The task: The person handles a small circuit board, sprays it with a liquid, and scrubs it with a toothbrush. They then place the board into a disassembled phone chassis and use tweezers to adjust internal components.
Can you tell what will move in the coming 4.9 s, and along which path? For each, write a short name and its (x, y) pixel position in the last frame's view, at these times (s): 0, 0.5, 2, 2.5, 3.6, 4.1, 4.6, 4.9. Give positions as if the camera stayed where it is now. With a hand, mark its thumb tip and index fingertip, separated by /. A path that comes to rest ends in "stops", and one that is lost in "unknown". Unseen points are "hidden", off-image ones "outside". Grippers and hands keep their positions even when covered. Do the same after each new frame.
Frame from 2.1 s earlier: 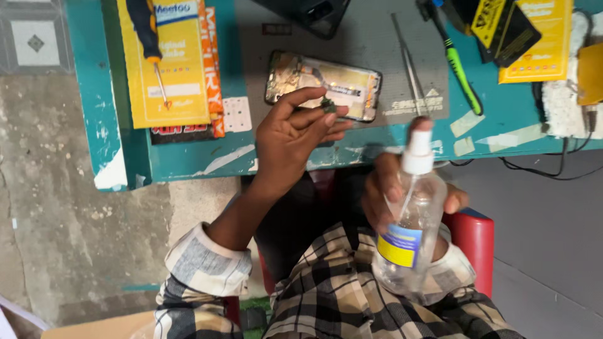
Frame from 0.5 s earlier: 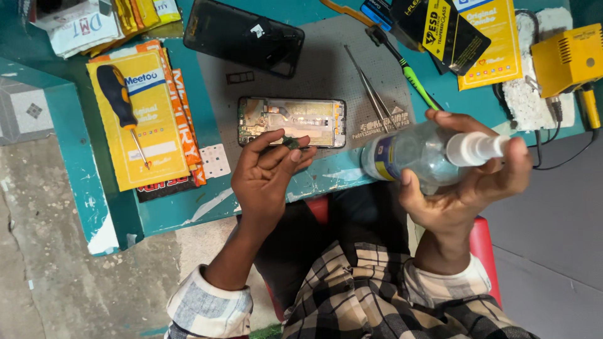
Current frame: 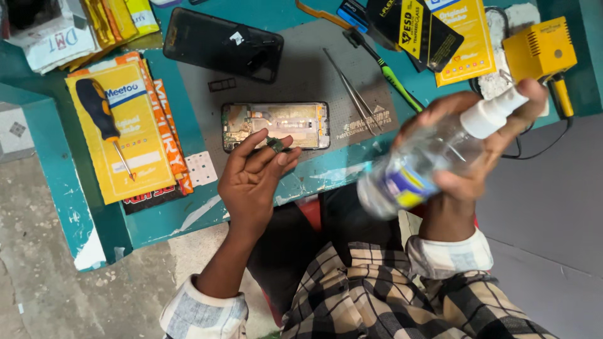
small green circuit board: (275, 144) (289, 140) (292, 140) (287, 139) (289, 139) (292, 141) (272, 142) (263, 136)
clear spray bottle: (433, 158) (347, 204) (323, 194) (323, 197) (319, 197) (322, 199) (343, 198) (353, 198)
left hand: (282, 159)/(266, 131) (293, 159)/(278, 126) (306, 159)/(279, 125) (300, 155)/(274, 124) (302, 156)/(276, 124) (303, 159)/(278, 126) (282, 159)/(262, 132) (276, 155)/(249, 127)
right hand: (428, 171)/(529, 84) (335, 213)/(340, 141) (305, 194)/(306, 130) (304, 200)/(307, 135) (300, 197)/(296, 139) (304, 202)/(298, 143) (321, 207)/(340, 143) (330, 206)/(352, 144)

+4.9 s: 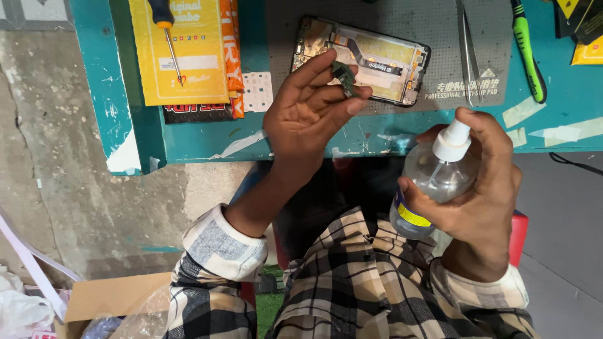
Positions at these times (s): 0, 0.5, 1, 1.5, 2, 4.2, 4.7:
small green circuit board: (344, 77) (376, 103) (371, 92) (381, 95) (379, 91) (398, 131) (395, 118)
clear spray bottle: (433, 181) (424, 181) (400, 173) (399, 168) (399, 169) outside outside
green and black toothbrush: (522, 36) (522, 36) (522, 36) (522, 36) (522, 36) (522, 36) (558, 38)
left hand: (352, 105)/(331, 61) (365, 118)/(374, 87) (367, 107)/(375, 95) (369, 111)/(380, 89) (368, 110)/(377, 88) (387, 142)/(395, 126) (382, 133)/(391, 119)
right hand: (397, 181)/(461, 117) (389, 187)/(456, 119) (366, 173)/(405, 100) (367, 163)/(403, 90) (365, 156)/(397, 88) outside (544, 38)/(551, 8)

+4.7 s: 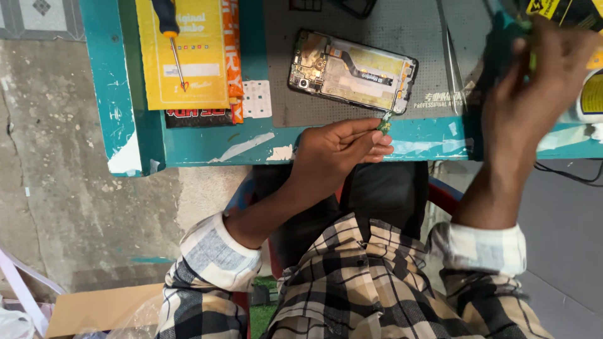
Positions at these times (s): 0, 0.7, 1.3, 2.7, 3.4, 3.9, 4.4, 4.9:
small green circuit board: (385, 123) (386, 130) (386, 128) (371, 129) (375, 126) (372, 125) (380, 128) (376, 129)
green and black toothbrush: (530, 52) (459, 107) (446, 108) (451, 89) (451, 97) (476, 82) (468, 109) (442, 114)
left hand: (373, 137)/(382, 124) (371, 143)/(379, 127) (371, 141)/(378, 125) (359, 125)/(373, 130) (360, 125)/(372, 130) (360, 122)/(372, 125) (370, 134)/(380, 121) (371, 137)/(377, 126)
right hand: (519, 52)/(523, 25) (401, 131)/(413, 122) (391, 133)/(404, 129) (382, 129)/(399, 118) (379, 132)/(398, 116) (405, 104)/(421, 100) (421, 114)/(443, 104) (398, 115)/(411, 114)

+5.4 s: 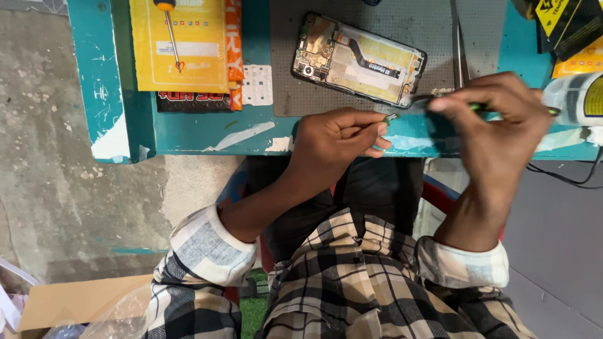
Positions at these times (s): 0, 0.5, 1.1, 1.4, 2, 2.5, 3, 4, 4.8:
small green circuit board: (388, 120) (386, 125) (377, 120) (375, 116) (374, 116) (382, 108) (382, 110) (369, 114) (371, 119)
green and black toothbrush: (482, 107) (477, 130) (440, 124) (435, 120) (432, 115) (460, 122) (437, 129) (453, 121) (454, 84)
left hand: (377, 131)/(385, 118) (385, 136)/(389, 107) (371, 127)/(378, 106) (368, 123)/(373, 101) (363, 118)/(371, 95) (366, 117)/(371, 96) (371, 118)/(377, 102) (361, 119)/(364, 107) (359, 121)/(367, 112)
right hand: (434, 98)/(448, 100) (430, 129)/(451, 122) (398, 115)/(411, 113) (392, 111)/(406, 107) (389, 107)/(404, 107) (426, 107)/(438, 108) (401, 107)/(407, 100) (406, 128)/(419, 102) (387, 124)/(394, 104)

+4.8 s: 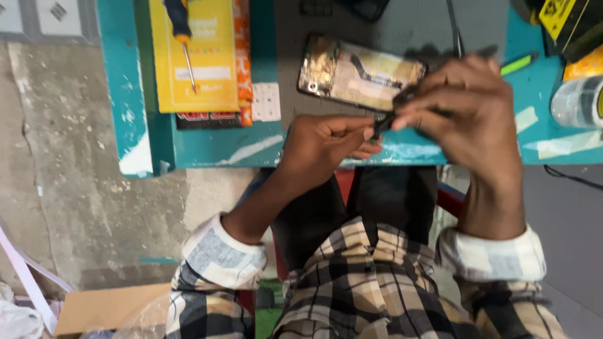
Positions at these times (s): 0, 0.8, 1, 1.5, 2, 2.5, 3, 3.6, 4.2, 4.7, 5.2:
small green circuit board: (377, 129) (371, 138) (369, 142) (370, 145) (375, 130) (375, 127) (370, 123) (371, 127) (373, 120) (374, 117) (375, 129)
green and black toothbrush: (455, 92) (460, 82) (456, 82) (443, 90) (463, 106) (446, 118) (449, 108) (434, 117) (450, 103) (445, 107) (463, 89)
left hand: (364, 131)/(373, 123) (364, 136)/(376, 128) (362, 138)/(375, 132) (363, 140)/(373, 132) (367, 131)/(373, 122) (363, 132)/(369, 125) (360, 127)/(366, 123) (360, 127)/(366, 124) (361, 122)/(369, 120) (369, 134)/(374, 112) (377, 145)/(379, 120)
right hand: (391, 134)/(397, 114) (404, 130)/(412, 125) (398, 129)/(408, 123) (393, 137)/(400, 129) (400, 145)/(411, 131) (379, 140)/(391, 131) (380, 133)/(392, 126) (378, 142)/(392, 131) (383, 129)/(395, 121) (389, 123)/(402, 114) (394, 122)/(402, 116)

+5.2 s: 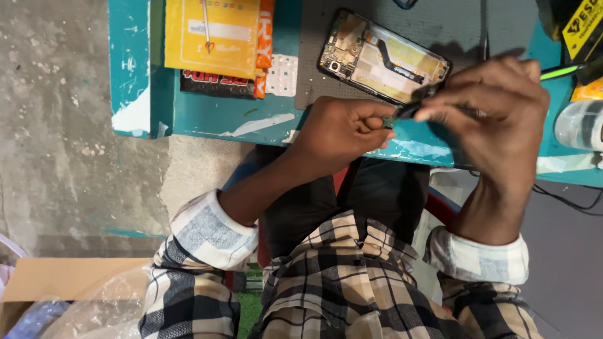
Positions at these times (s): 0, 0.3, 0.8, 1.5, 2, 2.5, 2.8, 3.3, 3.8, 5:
small green circuit board: (389, 121) (392, 124) (387, 129) (398, 140) (398, 146) hidden hidden hidden hidden hidden
green and black toothbrush: (490, 90) (480, 96) (468, 93) (451, 156) (428, 174) (471, 138) (469, 132) (451, 129) (447, 128) (461, 116)
left hand: (389, 138)/(393, 113) (387, 139)/(393, 115) (385, 145)/(397, 121) (388, 148)/(422, 115) (396, 145)/(414, 108) (394, 134)/(406, 122) (392, 136)/(400, 132) (387, 131)/(395, 132) (385, 133)/(392, 131) (386, 129)/(388, 126)
right hand: (413, 115)/(421, 111) (411, 123)/(423, 111) (397, 132)/(408, 116) (410, 177)/(420, 132) (394, 199)/(400, 169) (408, 167)/(415, 148) (407, 151)/(417, 135) (397, 150)/(405, 141) (393, 152)/(403, 142) (404, 141)/(414, 130)

